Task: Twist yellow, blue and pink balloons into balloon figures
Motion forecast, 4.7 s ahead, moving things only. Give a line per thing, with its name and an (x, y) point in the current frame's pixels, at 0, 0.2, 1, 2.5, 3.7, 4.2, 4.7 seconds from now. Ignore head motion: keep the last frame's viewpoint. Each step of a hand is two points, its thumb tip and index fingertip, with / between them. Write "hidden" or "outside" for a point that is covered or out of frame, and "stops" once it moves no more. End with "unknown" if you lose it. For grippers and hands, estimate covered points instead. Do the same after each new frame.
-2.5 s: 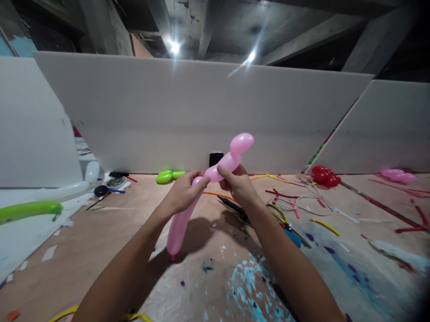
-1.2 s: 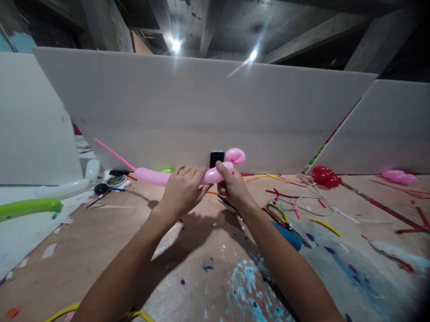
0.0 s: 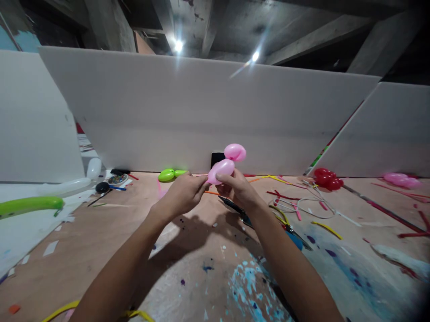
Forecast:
pink twisting balloon: (218, 172) (223, 175) (213, 175) (208, 196) (209, 190) (202, 189) (203, 189)
left hand: (210, 184)/(205, 192) (215, 189)/(208, 201) (211, 184)/(204, 174) (212, 220)/(222, 173) (202, 197)/(214, 177) (201, 198)/(208, 182) (204, 196)/(205, 187)
right hand: (216, 176)/(219, 175) (222, 183)/(219, 169) (222, 171)/(220, 167) (211, 199)/(209, 202) (206, 204)/(208, 200) (206, 202)/(204, 198) (209, 203)/(201, 196)

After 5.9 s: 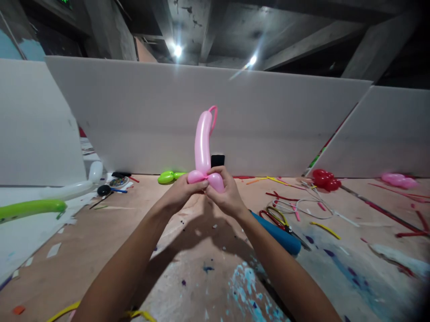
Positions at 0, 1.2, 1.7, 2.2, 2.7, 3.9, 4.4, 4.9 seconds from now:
pink twisting balloon: (203, 159) (229, 142) (212, 135) (224, 168) (223, 171) (216, 185) (216, 173) (215, 185)
left hand: (211, 184)/(211, 180) (205, 179)/(206, 173) (203, 181)/(204, 176) (205, 184)/(202, 169) (206, 191)/(207, 178) (214, 196)/(219, 204) (214, 187)/(215, 183) (213, 191)/(216, 199)
right hand: (205, 188)/(209, 176) (210, 173)/(203, 188) (211, 173)/(208, 180) (217, 170)/(218, 175) (213, 171)/(215, 178) (224, 188)/(210, 172) (211, 177)/(216, 178) (217, 184)/(212, 177)

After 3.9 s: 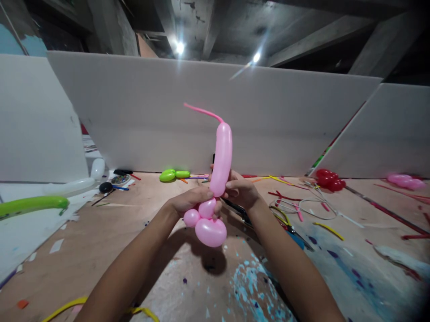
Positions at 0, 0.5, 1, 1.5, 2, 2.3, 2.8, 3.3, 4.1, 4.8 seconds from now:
pink twisting balloon: (218, 183) (219, 171) (218, 183) (215, 180) (215, 180) (192, 165) (186, 162) (204, 187) (210, 177) (211, 176)
left hand: (217, 195)/(222, 203) (217, 185)/(218, 182) (216, 190)/(219, 197) (224, 189)/(223, 193) (214, 177)/(215, 187) (189, 160)/(197, 168) (195, 165)/(182, 158) (201, 179)/(202, 173) (204, 181)/(206, 170) (214, 188)/(204, 158)
right hand: (227, 187)/(213, 170) (214, 175)/(218, 176) (220, 183)/(215, 176) (222, 178)/(219, 170) (221, 172)/(219, 163) (199, 189)/(201, 180) (202, 187)/(199, 177) (209, 193)/(201, 181) (213, 182)/(212, 170) (215, 175)/(216, 168)

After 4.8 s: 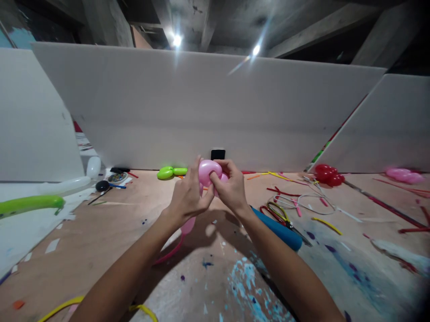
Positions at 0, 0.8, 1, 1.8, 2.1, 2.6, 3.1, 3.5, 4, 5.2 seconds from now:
pink twisting balloon: (208, 174) (205, 176) (205, 180) (220, 175) (200, 171) (203, 176) (208, 173) (200, 172) (211, 173) (202, 179)
left hand: (211, 186)/(200, 155) (211, 190)/(205, 160) (213, 196)/(211, 161) (217, 188)/(214, 163) (207, 184)/(198, 168) (204, 186)/(204, 177) (200, 181)/(201, 180) (197, 181)/(200, 179) (202, 186)/(204, 180) (190, 184)/(197, 179)
right hand: (211, 173)/(213, 164) (209, 178)/(214, 163) (207, 177)/(208, 162) (235, 159)/(222, 164) (214, 166)/(202, 159) (201, 183)/(204, 174) (204, 175)/(210, 174) (204, 176)/(203, 167) (207, 171)/(219, 164) (205, 171)/(210, 177)

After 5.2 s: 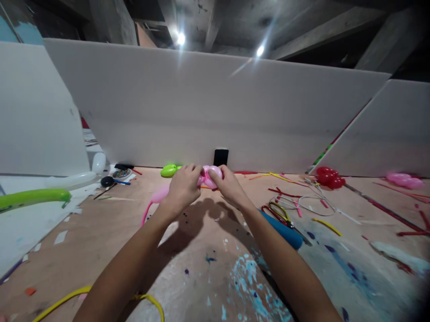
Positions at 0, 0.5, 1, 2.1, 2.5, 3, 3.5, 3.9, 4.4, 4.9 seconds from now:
pink twisting balloon: (207, 177) (207, 169) (205, 172) (215, 179) (202, 203) (214, 188) (215, 189) (213, 187) (218, 182) (221, 182)
left hand: (196, 182)/(203, 177) (205, 165)/(198, 159) (204, 174)/(205, 156) (210, 172)/(215, 167) (216, 192)/(213, 173) (214, 176)/(200, 164) (203, 184)/(214, 172) (207, 188)/(213, 176) (219, 177)/(224, 180) (219, 178)/(225, 179)
right hand: (210, 169)/(215, 175) (213, 171)/(218, 164) (217, 166)/(212, 168) (218, 168)/(211, 164) (208, 188)/(207, 171) (212, 176)/(207, 165) (211, 178)/(209, 188) (214, 179)/(214, 186) (222, 164)/(211, 175) (221, 165)/(216, 179)

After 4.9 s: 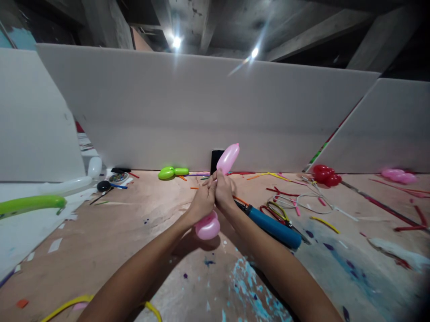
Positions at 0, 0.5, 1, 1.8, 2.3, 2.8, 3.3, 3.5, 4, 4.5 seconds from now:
pink twisting balloon: (218, 183) (221, 185) (225, 170) (221, 181) (219, 186) (218, 181) (217, 191) (202, 185) (189, 189) (184, 183)
left hand: (216, 179)/(222, 180) (224, 187)/(221, 191) (217, 184)/(219, 198) (216, 185)/(219, 183) (221, 183)/(222, 184) (218, 182)/(218, 190) (223, 198)/(225, 194) (208, 177)/(207, 177) (179, 159)/(178, 167) (162, 154)/(162, 163)
right hand: (217, 166)/(213, 180) (240, 158)/(224, 163) (226, 160)/(223, 171) (239, 156)/(233, 162) (239, 157)/(225, 166) (226, 160)/(221, 168) (225, 160)/(220, 162) (212, 169)/(204, 169) (197, 187)/(193, 203) (196, 181)/(200, 201)

